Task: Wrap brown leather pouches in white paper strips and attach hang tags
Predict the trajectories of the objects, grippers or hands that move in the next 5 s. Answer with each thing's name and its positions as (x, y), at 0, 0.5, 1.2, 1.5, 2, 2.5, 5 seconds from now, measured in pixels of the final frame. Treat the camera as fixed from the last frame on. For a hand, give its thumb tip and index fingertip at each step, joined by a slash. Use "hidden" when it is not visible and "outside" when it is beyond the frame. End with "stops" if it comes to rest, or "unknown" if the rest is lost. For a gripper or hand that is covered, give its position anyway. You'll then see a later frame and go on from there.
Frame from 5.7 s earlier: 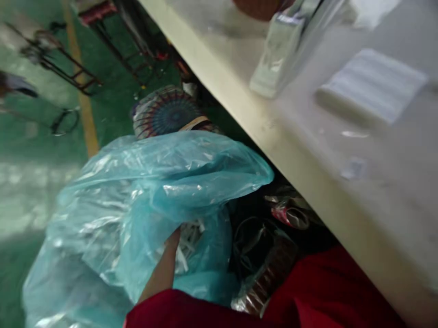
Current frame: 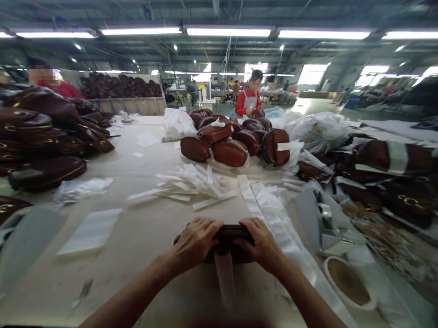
brown leather pouch: (226, 242) (219, 230) (209, 227) (206, 227) (210, 227) (220, 228) (237, 228)
narrow white paper strip: (215, 200) (215, 200) (200, 214) (202, 224) (213, 225) (220, 226) hidden
long white wrapping strip: (255, 208) (255, 208) (255, 208) (255, 208) (255, 208) (248, 201) (233, 190)
left hand: (218, 235)/(224, 225) (218, 230)/(224, 220) (209, 238)/(217, 230) (205, 238)/(212, 229) (214, 232)/(218, 225) (216, 230)/(220, 218) (236, 209)/(233, 210)
right hand: (234, 238)/(236, 225) (227, 204)/(222, 203) (222, 212)/(217, 213) (218, 224)/(220, 232) (234, 229)/(227, 218) (251, 223)/(249, 215) (257, 237)/(256, 243)

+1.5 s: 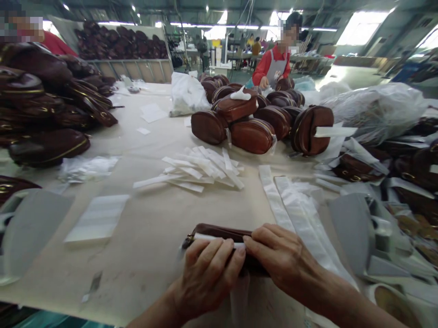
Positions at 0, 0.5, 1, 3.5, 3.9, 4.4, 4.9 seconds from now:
brown leather pouch: (229, 248) (234, 247) (246, 249) (257, 233) (256, 235) (256, 235) (256, 239)
narrow white paper strip: (222, 242) (237, 243) (245, 244) hidden hidden hidden hidden
long white wrapping strip: (276, 202) (276, 202) (274, 201) (254, 186) (257, 186) (252, 186) (254, 205)
left hand: (228, 266)/(238, 254) (239, 254)/(243, 243) (241, 250)/(245, 233) (257, 210)/(253, 210) (256, 210)/(253, 207) (256, 210)/(254, 207) (253, 205)/(250, 195)
right hand: (247, 249)/(247, 256) (269, 258)/(257, 237) (275, 228)/(272, 217) (293, 261)/(290, 267) (253, 182)/(252, 175) (255, 181)/(254, 183) (259, 200)/(261, 206)

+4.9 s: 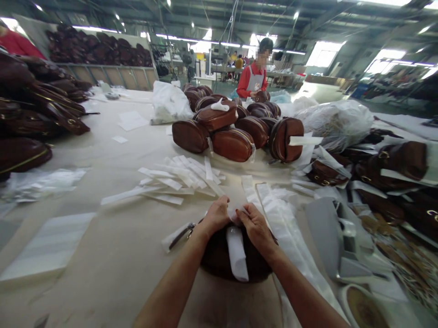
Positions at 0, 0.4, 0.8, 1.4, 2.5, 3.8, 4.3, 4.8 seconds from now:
brown leather pouch: (236, 251) (231, 253) (231, 249) (233, 250) (234, 245) (228, 234) (230, 235) (232, 235)
long white wrapping strip: (234, 215) (235, 220) (234, 229) (235, 232) (236, 237) (234, 229) stops
flat white paper strip: hidden hidden hidden hidden hidden hidden (312, 182) (355, 176)
left hand: (233, 215)/(232, 204) (239, 245)/(236, 206) (236, 244)/(232, 197) (231, 242)/(237, 215) (232, 288)/(239, 267) (230, 261)/(236, 255) unknown
right hand: (237, 210)/(240, 216) (236, 212)/(238, 217) (243, 237)/(236, 235) (241, 253)/(238, 255) (246, 293)/(236, 263) (265, 236)/(256, 220) (290, 177)/(293, 173) (363, 178)/(357, 179)

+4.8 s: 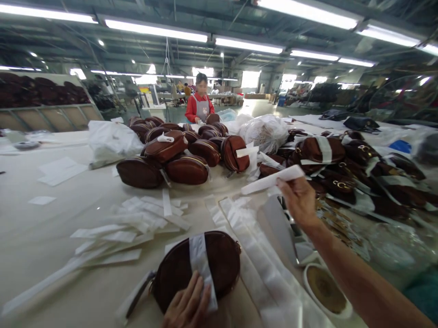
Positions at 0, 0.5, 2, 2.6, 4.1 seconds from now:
long white wrapping strip: (200, 263) (199, 264) (200, 267) (202, 265) (199, 275)
flat white paper strip: (272, 179) outside (222, 296) stops
right hand: (277, 181)/(275, 181) (242, 311)/(246, 309) outside outside outside

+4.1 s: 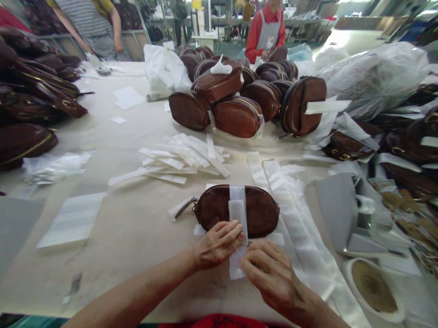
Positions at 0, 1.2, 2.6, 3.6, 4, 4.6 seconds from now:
long white wrapping strip: (237, 215) (237, 206) (238, 204) (242, 205) (238, 203) (237, 206)
piece of clear tape: hidden hidden hidden (396, 276) (374, 270) (234, 197)
left hand: (236, 245)/(244, 237) (239, 231)/(233, 240) (235, 231)/(245, 222) (237, 230)/(249, 223) (234, 233)/(245, 221) (236, 234)/(244, 220)
right hand: (250, 269)/(238, 269) (240, 207)/(240, 212) (428, 246)/(417, 251) (413, 283)/(396, 285) (383, 284)/(374, 277) (240, 197)/(241, 201)

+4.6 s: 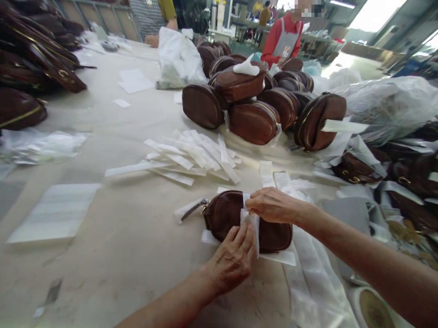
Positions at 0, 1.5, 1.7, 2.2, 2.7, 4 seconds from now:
brown leather pouch: (248, 221) (241, 223) hidden hidden hidden (277, 242)
long white wrapping strip: (250, 219) (251, 218) hidden hidden hidden (278, 242)
hang tag: hidden hidden hidden (411, 229) outside (280, 305)
right hand: (254, 210)/(253, 214) (435, 261)/(421, 256) (421, 252)/(408, 245) (413, 225)/(413, 226) outside (268, 294)/(277, 264)

